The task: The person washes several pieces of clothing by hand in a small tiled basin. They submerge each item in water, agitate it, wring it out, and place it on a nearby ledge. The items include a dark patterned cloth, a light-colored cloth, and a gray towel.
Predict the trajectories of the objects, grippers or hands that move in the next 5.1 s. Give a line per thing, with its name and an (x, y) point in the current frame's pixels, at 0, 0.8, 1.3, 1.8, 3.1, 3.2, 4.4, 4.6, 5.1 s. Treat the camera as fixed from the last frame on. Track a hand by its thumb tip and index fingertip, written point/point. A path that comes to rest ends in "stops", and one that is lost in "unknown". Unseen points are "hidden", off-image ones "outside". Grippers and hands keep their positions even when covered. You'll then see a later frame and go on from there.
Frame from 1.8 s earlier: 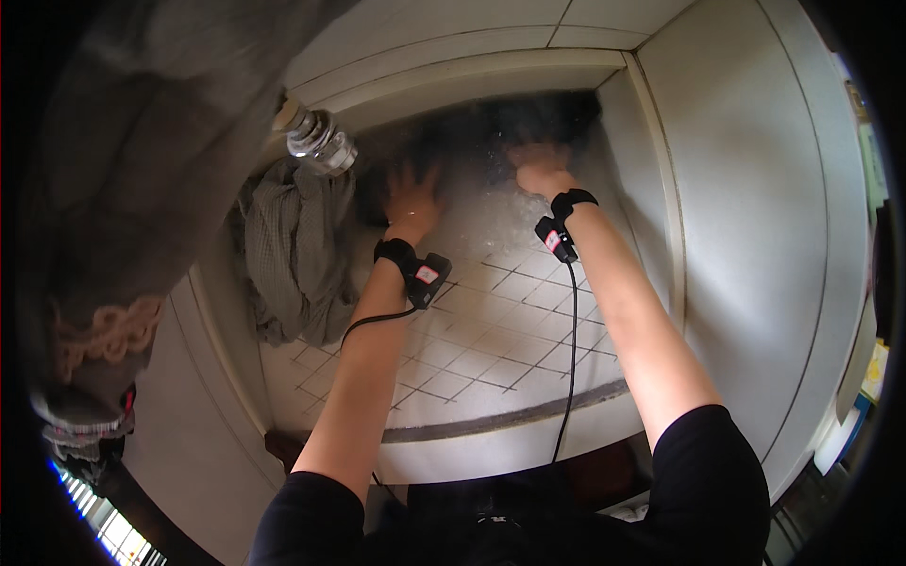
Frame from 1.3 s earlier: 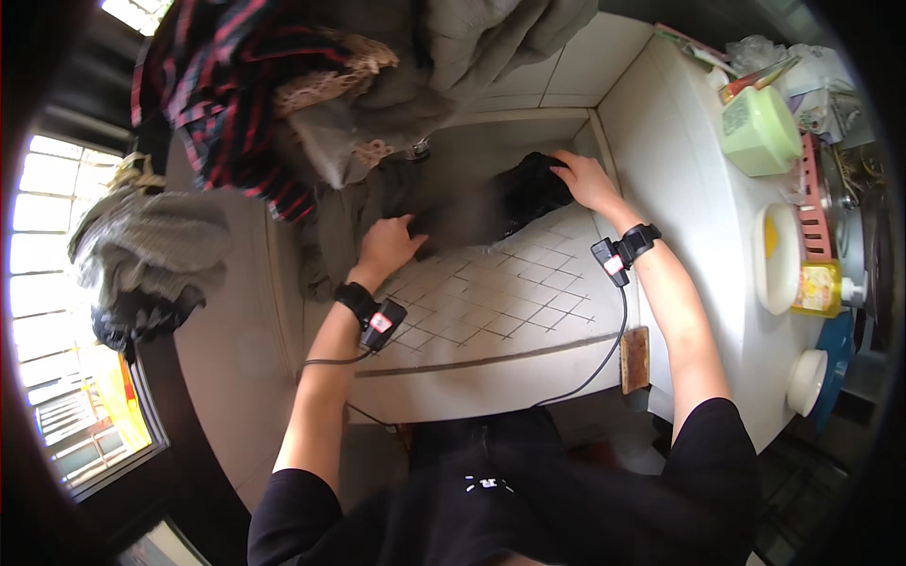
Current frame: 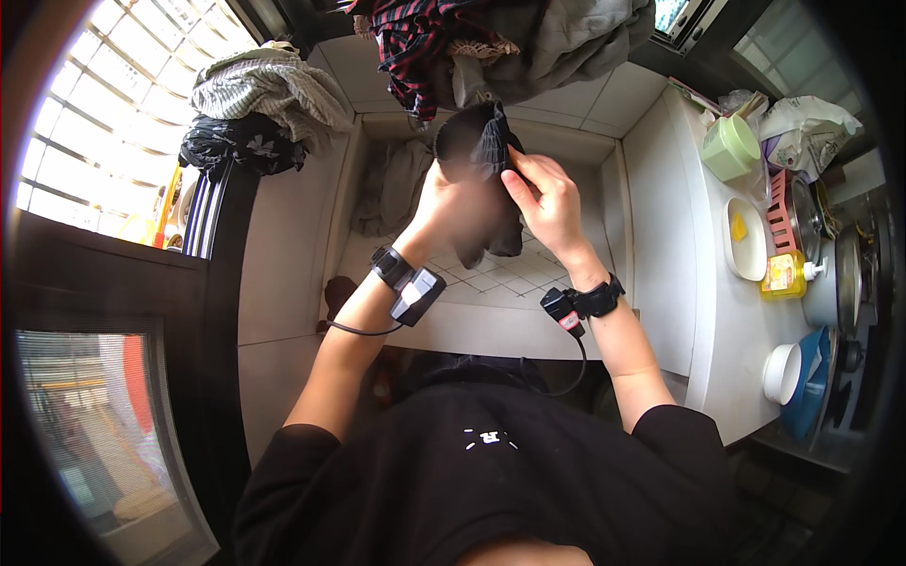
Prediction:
black garment: (476, 170) (462, 193) (452, 182) (466, 237) (226, 73) (225, 72) (234, 85) stops
light gray ribbed towel: (392, 191) (392, 191) (392, 191) (392, 191) (392, 191) (392, 191) (414, 194) (512, 189) (527, 196)
left hand: (481, 183)/(482, 160) (425, 163)/(444, 159) (445, 167)/(441, 153) (462, 212)/(464, 210) (356, 270)/(374, 272) (356, 268)/(375, 269) (397, 259)/(412, 263) (420, 241)/(433, 245) (462, 217)/(457, 200)
right hand: (509, 173)/(511, 147) (506, 183)/(474, 182) (454, 213)/(460, 193) (461, 245)/(473, 227) (253, 34)/(278, 36) (254, 33)/(281, 36) (447, 198)/(446, 199) (573, 169)/(570, 171) (524, 218)/(535, 197)

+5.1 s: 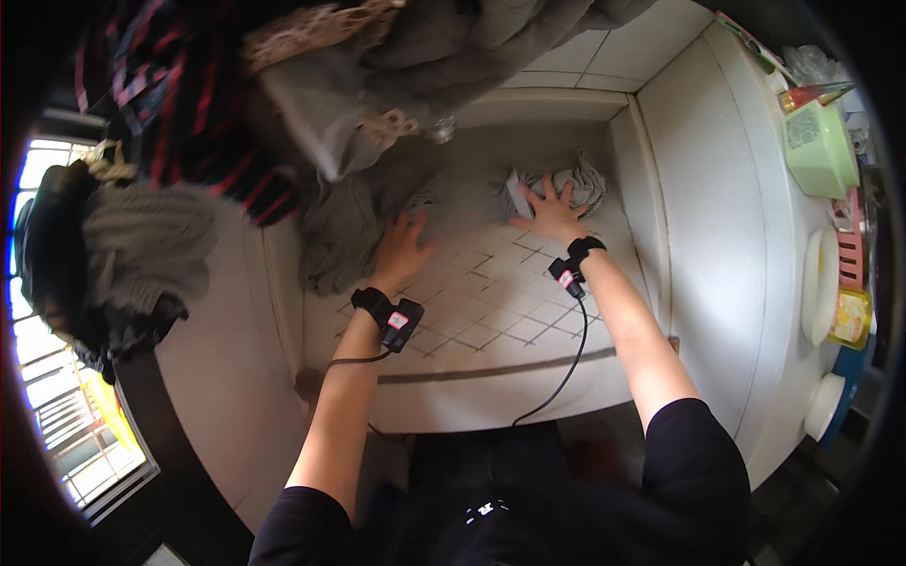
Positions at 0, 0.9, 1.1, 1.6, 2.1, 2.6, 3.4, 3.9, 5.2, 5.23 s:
light gray ribbed towel: (517, 191) (516, 165) (528, 177) (501, 171) (506, 164) (492, 166) (517, 162) (512, 163) stops
left hand: (436, 241)/(425, 216) (484, 205)/(481, 189) (431, 214)/(434, 197) (453, 208)/(446, 175) (467, 194)/(459, 190) (433, 182)/(423, 164) (491, 203)/(473, 179) (456, 187)/(437, 160) (450, 205)/(437, 186) (447, 203)/(431, 185)
right hand: (517, 221)/(527, 186) (557, 171)/(564, 157) (592, 139)/(587, 150) (533, 195)/(536, 161) (542, 179)/(544, 168) (542, 158)/(556, 140) (543, 193)/(548, 176) (547, 181)/(553, 152) (535, 197)/(532, 162) (537, 196)/(535, 160)

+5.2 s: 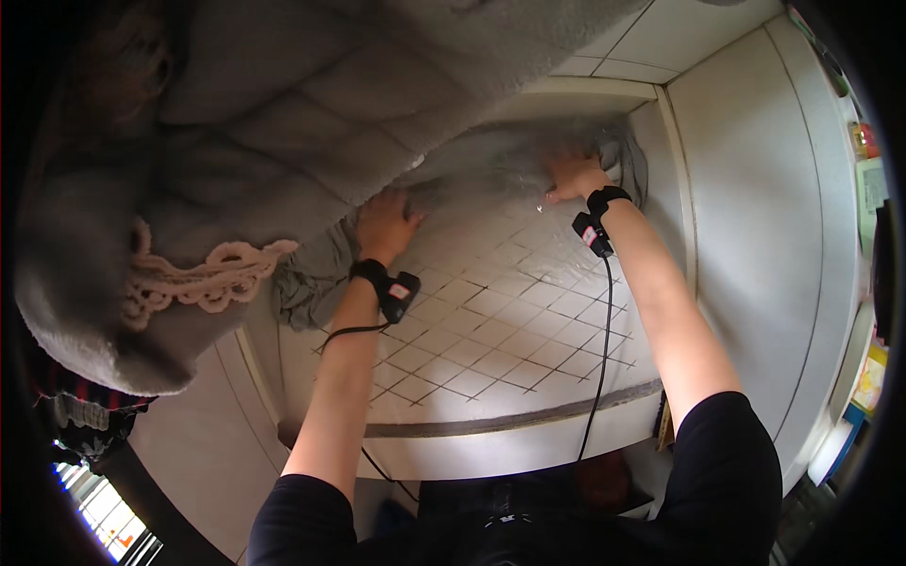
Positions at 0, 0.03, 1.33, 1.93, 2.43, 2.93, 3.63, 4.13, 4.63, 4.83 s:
light gray ribbed towel: (503, 158) (503, 157) (534, 160) (535, 208) (634, 548) (428, 437) (336, 336) (439, 392) (457, 434) (454, 452)
left hand: (435, 215)/(419, 192) (432, 213)/(412, 190) (442, 263)/(445, 245) (468, 359)/(473, 342) (486, 435)/(509, 404) (356, 392)/(449, 354) (402, 321)/(406, 317) (433, 365)/(440, 352) (476, 445)/(473, 405) (337, 379)/(399, 395)
right hand: (536, 203)/(533, 157) (539, 202)/(536, 156) (533, 179)/(555, 160) (548, 280)/(551, 246) unknown

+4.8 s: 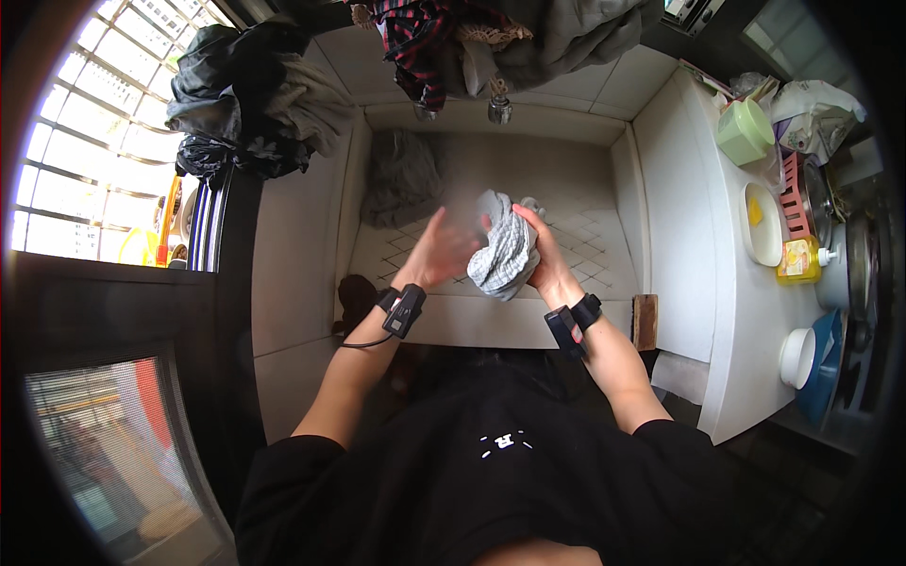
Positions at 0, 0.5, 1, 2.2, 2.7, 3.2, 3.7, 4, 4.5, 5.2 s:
light gray ribbed towel: (504, 248) (488, 225) (484, 234) (502, 208) (488, 198) (501, 222) (470, 203) (430, 218) (403, 186) (228, 182)
left hand: (443, 202)/(475, 219) (457, 149)/(469, 154) (483, 213)/(472, 187) (427, 144)/(445, 112) (478, 161)/(474, 160) (461, 194)/(472, 202) (444, 221)/(436, 188) (419, 191)/(419, 164) (299, 216)/(321, 185) (352, 282)/(374, 269)
right hand: (518, 205)/(494, 206) (493, 223)/(476, 234) (492, 274)/(502, 252) (535, 185)/(486, 210) (482, 215)/(494, 200) (516, 175)/(488, 182) (517, 181)/(479, 186) (483, 239)/(484, 169) (406, 195)/(395, 141) (213, 245)/(193, 205)

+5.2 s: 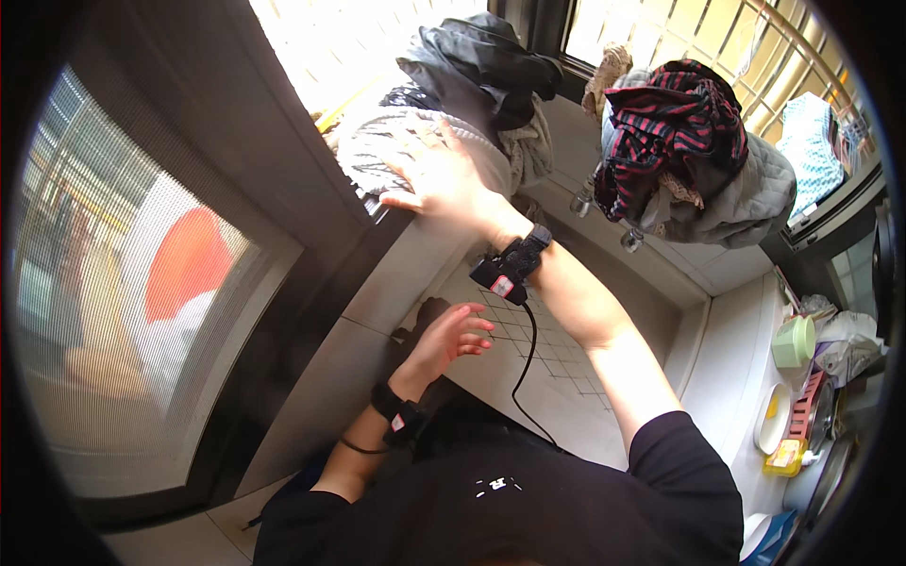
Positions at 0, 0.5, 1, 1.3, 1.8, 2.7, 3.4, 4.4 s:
light gray ribbed towel: (418, 153) (429, 186) stops
smooth gray garment: (526, 240) (526, 240) (525, 247) (520, 253) (553, 295) (620, 308) (612, 316) (621, 314)
left hand: (464, 308)/(482, 308) (481, 313)/(493, 319) (487, 307)/(495, 314) (483, 311)/(492, 318) (507, 294)/(505, 306) (577, 286)/(577, 280) (586, 320)/(582, 295) (604, 284)/(596, 291)
right hand: (382, 194)/(384, 147) (504, 296)/(505, 287) (504, 269)/(506, 236) (515, 263)/(516, 246) (569, 331)/(567, 317) (665, 332)/(678, 322) (626, 337)/(638, 330) (675, 316)/(667, 314)

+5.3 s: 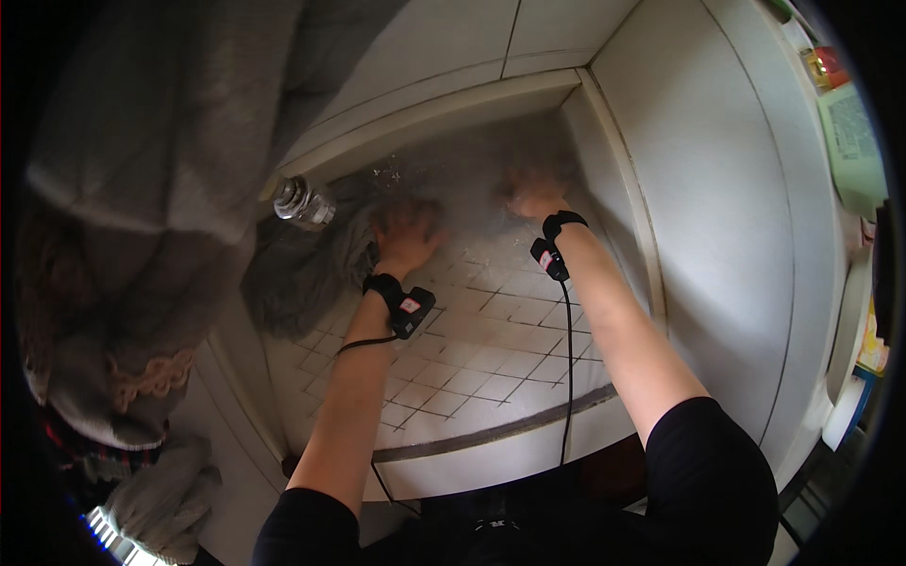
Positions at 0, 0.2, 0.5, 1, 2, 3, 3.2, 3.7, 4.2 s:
smooth gray garment: (467, 184) (460, 188) (460, 177) (434, 197) (492, 244) (476, 181) (472, 182) (448, 222) (455, 187)
left hand: (446, 236)/(429, 211) (441, 231)/(426, 200) (421, 248)/(420, 222) (397, 287)/(391, 265) (454, 292)/(454, 269) (457, 231)/(429, 217) (452, 238)/(423, 219) (380, 273)/(361, 235) (419, 260)/(395, 230)
right hand: (498, 207)/(510, 167) (500, 194)/(500, 154) (494, 180)/(498, 146) (480, 224)/(485, 182) (510, 206)/(532, 196) (512, 184)/(511, 157) (509, 181)/(502, 152) (496, 190)/(512, 173) (475, 215)/(459, 170)

